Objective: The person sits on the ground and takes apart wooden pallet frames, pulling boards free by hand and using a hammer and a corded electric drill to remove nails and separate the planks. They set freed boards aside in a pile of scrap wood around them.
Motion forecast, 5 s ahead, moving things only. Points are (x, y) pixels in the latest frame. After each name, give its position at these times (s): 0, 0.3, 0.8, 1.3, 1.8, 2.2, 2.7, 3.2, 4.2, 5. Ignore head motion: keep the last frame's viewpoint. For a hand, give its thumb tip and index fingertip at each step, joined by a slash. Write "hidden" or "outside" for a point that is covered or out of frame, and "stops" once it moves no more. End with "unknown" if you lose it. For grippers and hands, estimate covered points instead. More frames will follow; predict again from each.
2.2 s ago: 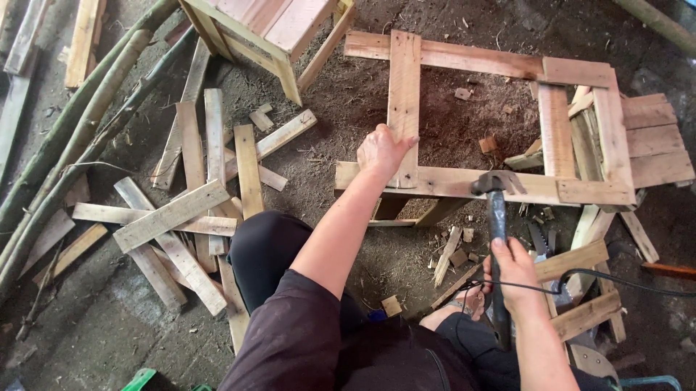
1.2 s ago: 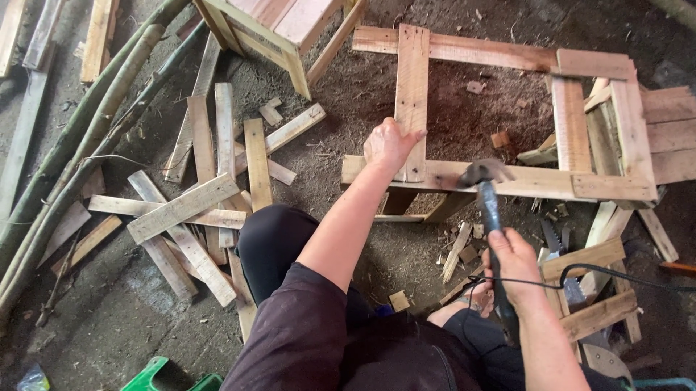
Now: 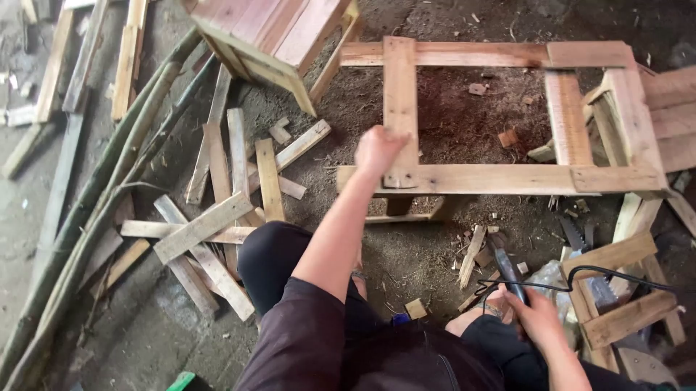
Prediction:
claw hammer: (508, 269) (495, 263) (476, 272) (467, 278) stops
large wooden chair frame: (487, 119) (483, 120) (487, 122) (481, 131) (460, 121) (430, 109) (405, 117) (348, 140) (368, 112) (371, 110)
left hand: (407, 136)/(390, 139) (386, 139)/(376, 143) (382, 146)/(377, 148) (384, 152)/(378, 154) (359, 155)/(354, 160) (329, 170)/(328, 166) (326, 167)/(329, 168) (303, 190)/(316, 152) (333, 154)/(335, 153) (332, 139)/(326, 133)
right hand: (508, 295)/(511, 305) (495, 281)/(503, 288) (492, 297)/(490, 289) (530, 199)/(525, 187) (507, 175)/(510, 165) (480, 177)/(506, 145) (412, 207)/(422, 138) (334, 185)/(344, 135) (446, 253)/(460, 214) (444, 247)/(444, 230)

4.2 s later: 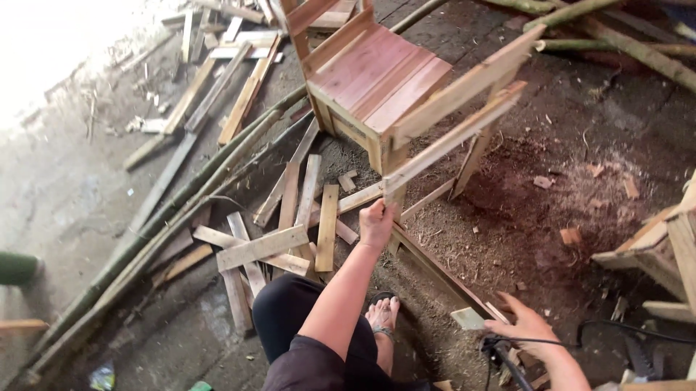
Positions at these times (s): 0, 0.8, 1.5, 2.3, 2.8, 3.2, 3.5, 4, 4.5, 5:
large wooden chair frame: (435, 179) (422, 177) (412, 187) (477, 171) (513, 191) (564, 202) (566, 223) (549, 212) (502, 229) (502, 252)
left hand: (392, 207)/(394, 206) (394, 195)/(390, 189) (406, 204)/(403, 184) (478, 283)/(459, 230) (501, 285)/(515, 257) (380, 241)/(385, 233) (407, 259)/(396, 254) (451, 240)/(434, 237) (475, 249)/(464, 250) (508, 262)/(496, 262)
right hand: (482, 324)/(501, 291) (480, 319)/(481, 303) (533, 301)/(525, 285) (471, 260)/(477, 258) (570, 311)/(583, 283) (647, 310)/(665, 280) (650, 285)/(643, 260) (587, 249)/(573, 245) (521, 255)/(510, 254) (512, 257)/(495, 261)

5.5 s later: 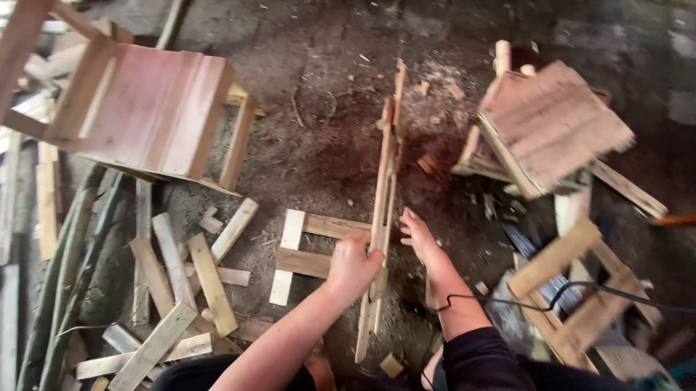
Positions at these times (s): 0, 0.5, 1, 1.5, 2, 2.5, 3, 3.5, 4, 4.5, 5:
large wooden chair frame: (381, 212) (383, 225) (351, 261) stops
small four-plank wooden frame: (579, 293) (579, 293) (579, 293) (600, 318) outside outside (193, 384) (100, 335) (130, 341) (171, 319) (162, 377)
left hand: (377, 254)/(372, 251) (379, 257)/(374, 249) (333, 253)/(320, 232) (248, 246)/(250, 235) (236, 258)/(239, 246) (234, 275)/(238, 261) (228, 282)/(233, 268) (122, 340)/(166, 290) (124, 355)/(143, 305) (179, 316)/(191, 282) (319, 309)/(305, 275)
right hand: (405, 210)/(407, 210) (482, 245)/(494, 237) (578, 286)/(577, 286) (601, 318)/(615, 332) (618, 317)/(665, 338) (579, 310)/(629, 297) (446, 283)/(478, 261) (262, 308)/(266, 265) (304, 275)/(295, 255) (390, 242)/(385, 230) (402, 250)/(396, 242)

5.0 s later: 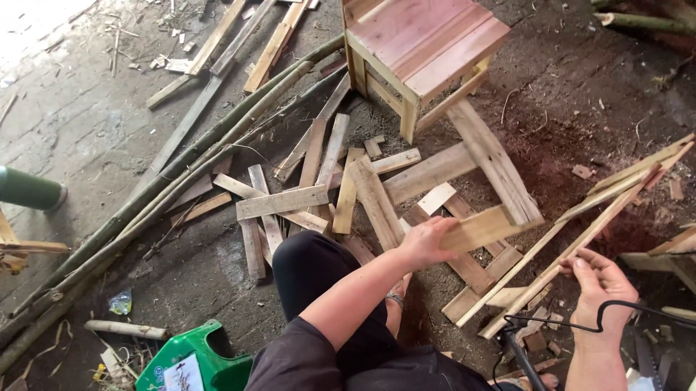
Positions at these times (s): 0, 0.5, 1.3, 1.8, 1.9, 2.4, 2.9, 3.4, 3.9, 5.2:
small four-plank wooden frame: (446, 195) (443, 211) (441, 228) (449, 219) (455, 218) (491, 204) (531, 177) outside outside hidden
left hand: (457, 256)/(460, 223) (464, 267)/(458, 232) (462, 247)/(456, 227) (465, 232)/(465, 219) (468, 231)/(465, 210) (506, 255)/(494, 205) (504, 245)/(516, 200) (412, 167)/(414, 154) (368, 141)/(378, 141) (333, 160)/(331, 155)
right hand: (580, 264)/(581, 253) (574, 262)/(574, 250) (575, 267)/(575, 256) (594, 270)/(596, 259) (594, 271)/(597, 261) (496, 279)/(513, 253) (521, 255)/(533, 249) outside outside (587, 369)/(590, 360)

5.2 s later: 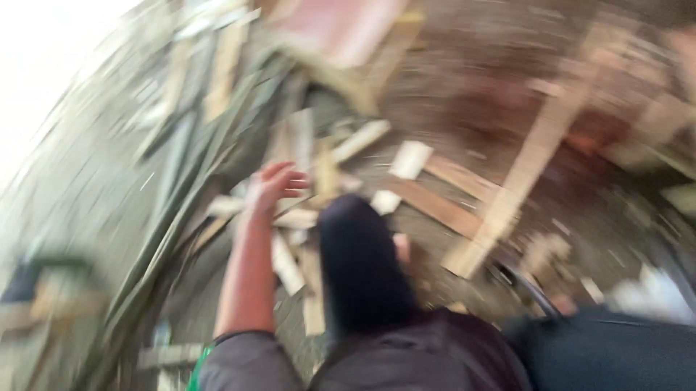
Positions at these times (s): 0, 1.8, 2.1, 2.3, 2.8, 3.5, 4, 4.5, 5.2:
U-shaped three-plank wooden frame: hidden (267, 222) (229, 194) (137, 140) (386, 167) (391, 201) (309, 101) (414, 122) (420, 165)
left hand: (290, 172)/(290, 167) (251, 279)/(248, 280) (197, 276)/(195, 273) (156, 255)/(145, 237) (354, 267)/(354, 262) (367, 269)/(359, 247) (310, 217)/(325, 200) (328, 197)/(355, 203) (342, 198)/(338, 192)

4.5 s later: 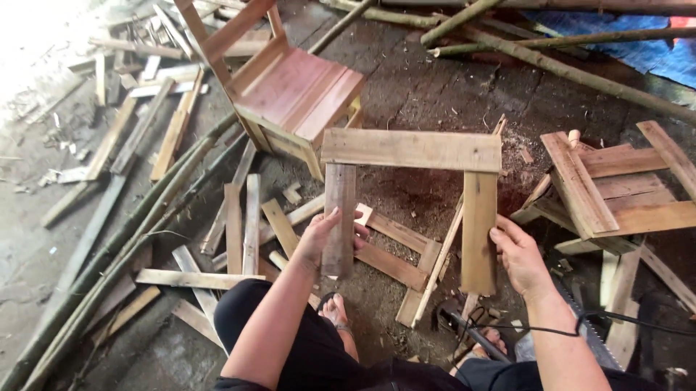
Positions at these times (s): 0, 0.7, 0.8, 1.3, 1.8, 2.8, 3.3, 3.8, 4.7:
U-shaped three-plank wooden frame: (411, 150) (405, 186) (406, 187) (403, 200) stops
left hand: (339, 207)/(357, 214) (330, 219)/(323, 215) (328, 218)/(326, 214) (324, 225)/(324, 215) (324, 225)/(323, 215) (326, 233)/(322, 222) stops
right hand: (493, 232)/(494, 218) (456, 261)/(458, 252) (461, 262)/(460, 254) (461, 277)/(462, 270) (452, 276)/(453, 270) stops

